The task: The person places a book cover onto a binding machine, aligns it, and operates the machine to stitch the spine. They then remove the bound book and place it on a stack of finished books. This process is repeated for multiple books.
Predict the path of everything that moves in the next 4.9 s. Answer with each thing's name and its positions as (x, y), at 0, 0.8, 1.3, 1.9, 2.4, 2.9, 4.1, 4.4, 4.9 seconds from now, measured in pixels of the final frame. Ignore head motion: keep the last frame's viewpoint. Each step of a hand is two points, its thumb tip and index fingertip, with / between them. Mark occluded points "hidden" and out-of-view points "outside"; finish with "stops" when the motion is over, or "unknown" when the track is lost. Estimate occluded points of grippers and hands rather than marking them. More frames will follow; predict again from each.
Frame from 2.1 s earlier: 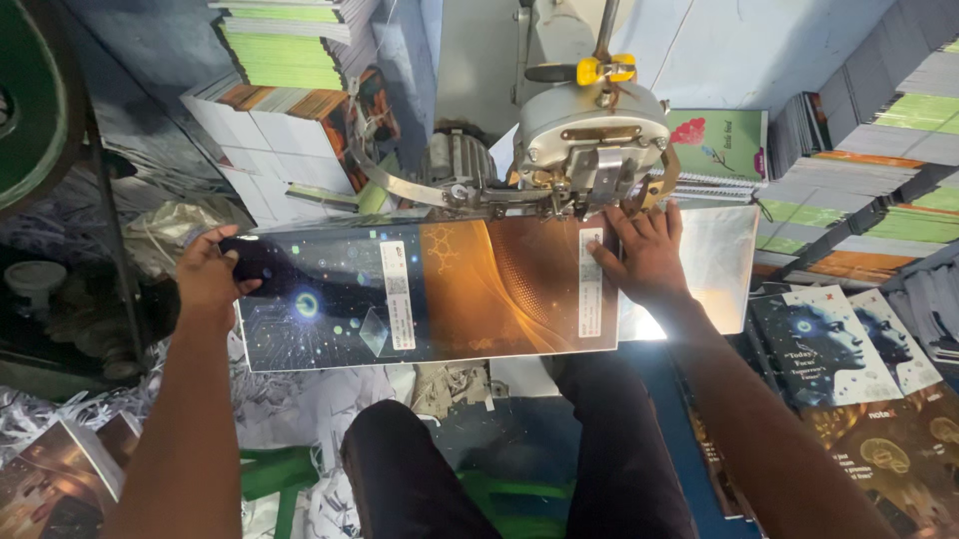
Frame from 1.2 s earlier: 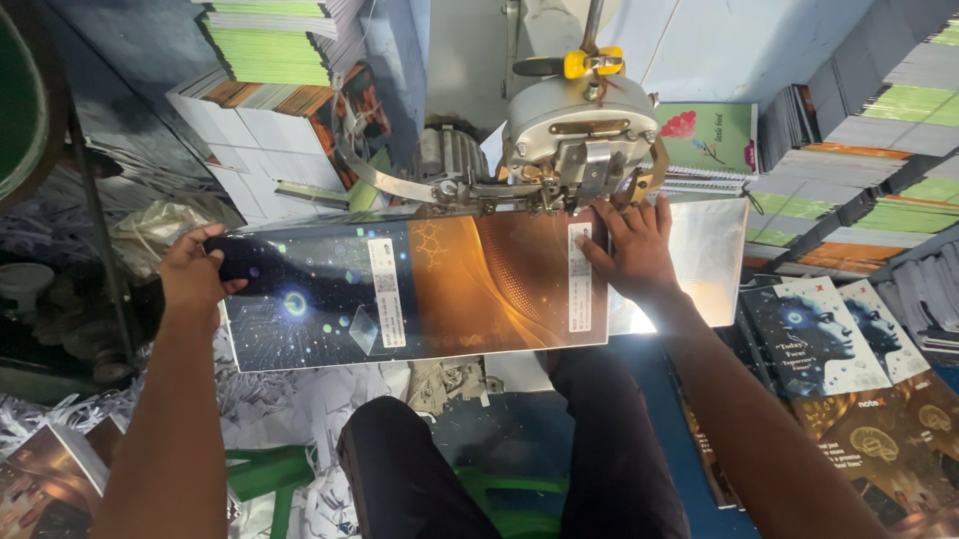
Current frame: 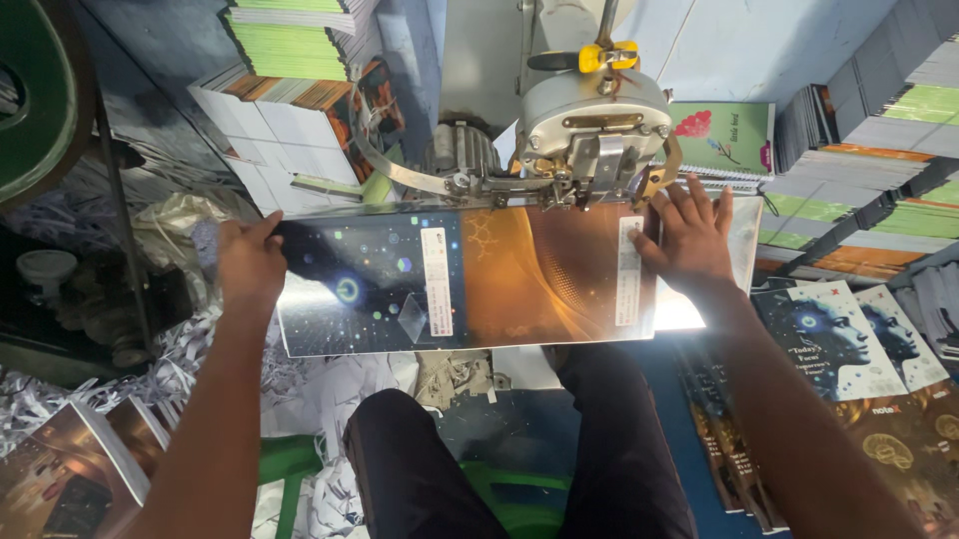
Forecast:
long blue and brown notebook: (465, 279) (492, 278) (503, 275) (533, 272) (548, 272) (549, 272) (605, 272) (606, 273) (626, 272)
left hand: (279, 238)/(279, 214) (308, 238)/(310, 210) (318, 240)/(320, 210) (346, 240)/(351, 208) (358, 242)/(366, 211) (367, 247)/(360, 231) (421, 253)/(424, 233) (417, 251)/(425, 234) (440, 255)/(445, 232)
right hand: (634, 238)/(656, 194) (660, 238)/(679, 192) (623, 231)/(643, 208) (603, 239)/(621, 187) (619, 242)/(643, 204) (619, 238)/(645, 202) (624, 245)/(636, 209) (624, 245)/(638, 210) (587, 239)/(598, 198)

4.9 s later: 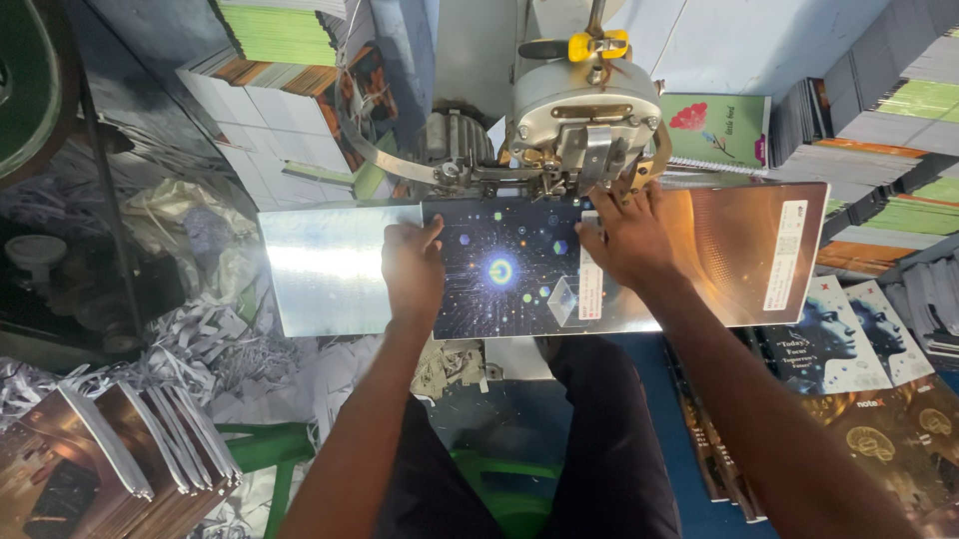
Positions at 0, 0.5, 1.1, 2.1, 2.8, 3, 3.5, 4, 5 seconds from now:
long blue and brown notebook: (620, 262) (643, 259) (658, 260) (695, 258) (722, 257) (723, 256) (726, 256) (723, 262) (828, 278)
left hand: (434, 244)/(438, 221) (457, 241)/(464, 219) (471, 240)/(477, 221) (501, 246)/(520, 218) (528, 237)/(544, 218) (530, 238)/(546, 217) (533, 242)/(546, 216) stops
right hand: (582, 229)/(594, 187) (597, 233)/(609, 182) (611, 234)/(628, 195) (606, 244)/(614, 187) (630, 244)/(645, 190) (631, 244)/(646, 190) (641, 244)/(646, 189) (714, 245)/(684, 187) (857, 261)/(871, 249)

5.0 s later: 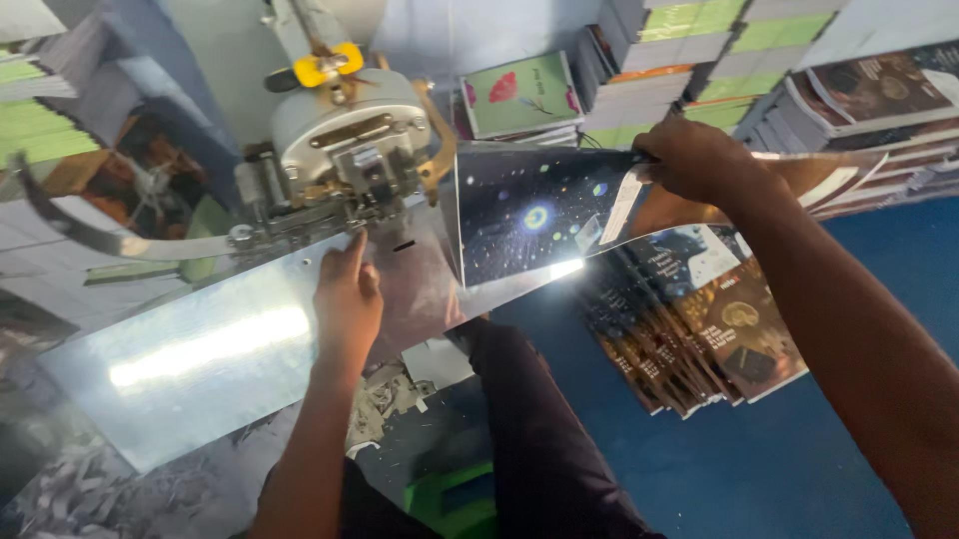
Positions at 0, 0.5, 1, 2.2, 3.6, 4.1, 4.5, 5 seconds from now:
long blue and brown notebook: (644, 192) (730, 255) (872, 214) (702, 267) stops
left hand: (365, 267)/(361, 232) (364, 269)/(356, 232) (376, 277)/(361, 236) (373, 279)/(356, 232) (147, 468)/(64, 450) outside outside outside
right hand: (638, 176)/(645, 162) (739, 246)/(750, 216) (856, 193)/(843, 174) (643, 190)/(645, 161) (369, 313)/(348, 260) (360, 313)/(342, 261) stops

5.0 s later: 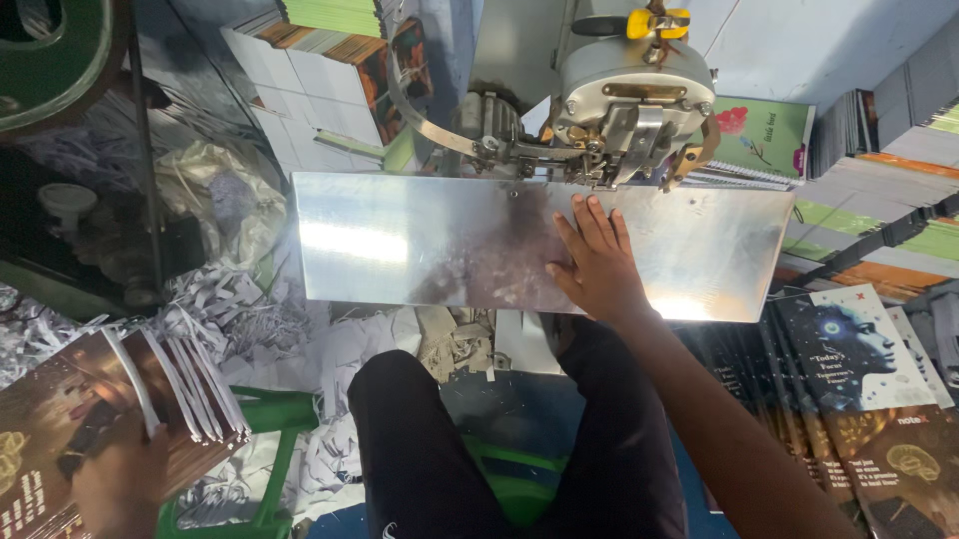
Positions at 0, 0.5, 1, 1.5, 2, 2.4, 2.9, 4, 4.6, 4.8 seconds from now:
long blue and brown notebook: (37, 446) (28, 453) (22, 463) outside (24, 484) (49, 477) (11, 483) (3, 427) (126, 296) (85, 309)
left hand: (164, 426)/(142, 435) (164, 444)/(146, 419) (197, 381)/(176, 367) (271, 376)/(254, 356) (252, 373)/(248, 358) (203, 343)/(186, 318) (188, 349)/(176, 331) outside outside outside
right hand: (552, 268)/(560, 216) (551, 267)/(559, 215) (494, 262)/(497, 233) (288, 314)/(296, 334) (306, 352)/(303, 332) (317, 352)/(323, 325) (314, 350)/(312, 307) (430, 320)/(418, 295) (542, 297)/(526, 294) (543, 291)/(530, 290)

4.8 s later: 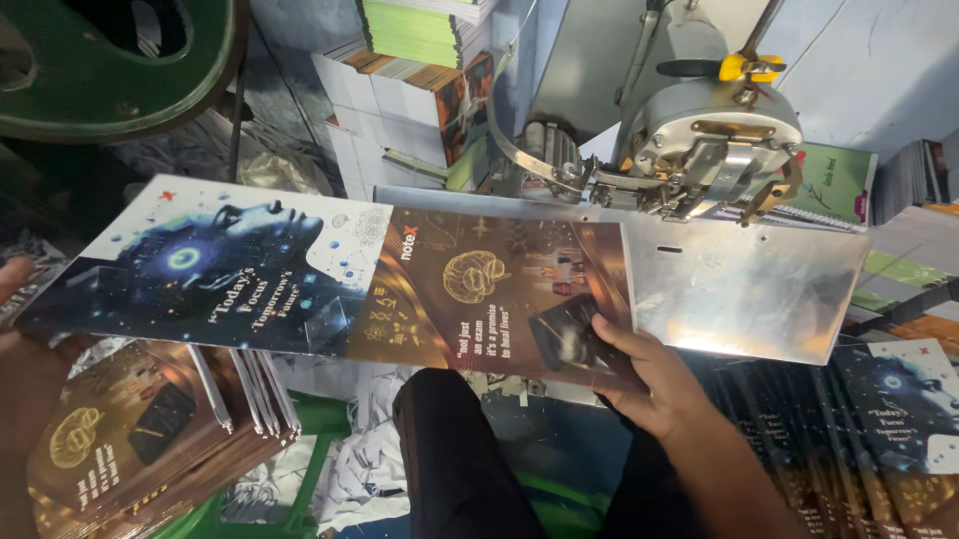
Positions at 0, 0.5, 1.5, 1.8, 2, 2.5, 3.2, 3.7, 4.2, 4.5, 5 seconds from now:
long blue and brown notebook: (372, 284) (335, 329) (276, 261) (270, 205) (280, 204) (358, 234) (459, 259) (492, 262) (505, 265) stops
left hand: (26, 310)/(49, 278) (44, 322)/(51, 320) (67, 278)/(58, 264) (83, 247)/(74, 229) (105, 222)/(98, 201) (168, 169)/(162, 137) (294, 190)/(304, 174) (328, 198)/(337, 181) (342, 199)/(352, 183) (342, 198)/(351, 181) (350, 195)/(348, 172)
right hand: (599, 319)/(586, 318) (627, 295)/(572, 326) (529, 327)/(528, 334) (510, 279)/(505, 285) (515, 263)/(511, 270) (561, 234)/(556, 239) (656, 233)/(654, 237) (692, 240)/(706, 241) (698, 252)/(708, 216) stops

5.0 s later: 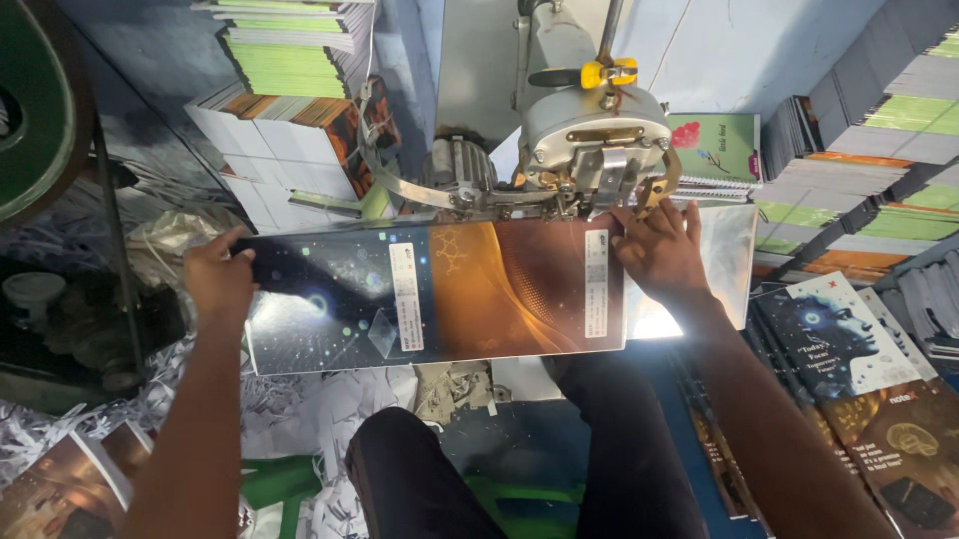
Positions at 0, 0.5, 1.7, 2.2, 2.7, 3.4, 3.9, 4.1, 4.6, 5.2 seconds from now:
long blue and brown notebook: (435, 293) (474, 292) (522, 290) (546, 290) (546, 289) (587, 291) (608, 286) (610, 288) (647, 283) (670, 282)
left hand: (251, 255)/(243, 231) (291, 256)/(277, 234) (342, 252)/(327, 229) (365, 252)/(352, 231) (365, 253)/(340, 230) (407, 273)/(405, 254) (426, 274)/(427, 252) (430, 277)/(430, 251) (466, 272)/(472, 245) (487, 275)/(494, 244)
right hand: (619, 246)/(618, 208) (659, 243)/(662, 204) (702, 234)/(706, 200) (725, 233)/(729, 200) (722, 231)/(733, 199) (619, 245)/(627, 221) (637, 244)/(646, 223) (642, 242)/(651, 222) (602, 250)/(611, 212) (622, 250)/(631, 213)

